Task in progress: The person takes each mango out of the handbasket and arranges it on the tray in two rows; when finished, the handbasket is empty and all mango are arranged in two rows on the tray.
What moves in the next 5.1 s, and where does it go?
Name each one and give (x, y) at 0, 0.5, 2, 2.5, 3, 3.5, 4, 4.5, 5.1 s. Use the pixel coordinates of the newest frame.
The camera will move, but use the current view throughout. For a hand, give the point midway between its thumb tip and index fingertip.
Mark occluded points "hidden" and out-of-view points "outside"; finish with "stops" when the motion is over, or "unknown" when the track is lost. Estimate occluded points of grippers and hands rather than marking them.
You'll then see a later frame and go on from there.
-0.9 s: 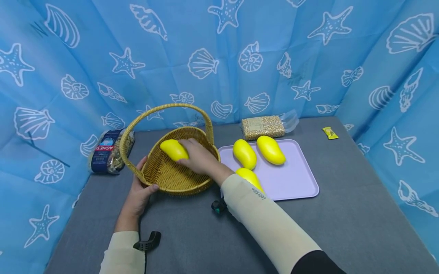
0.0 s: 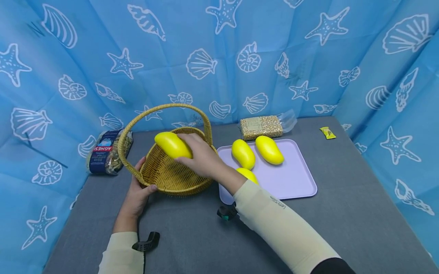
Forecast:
yellow mango: (174, 145) (187, 149) (260, 165) (272, 175) (275, 179) stops
right hand: (180, 146) (193, 150) (267, 168) (279, 176) (280, 181) (281, 180) stops

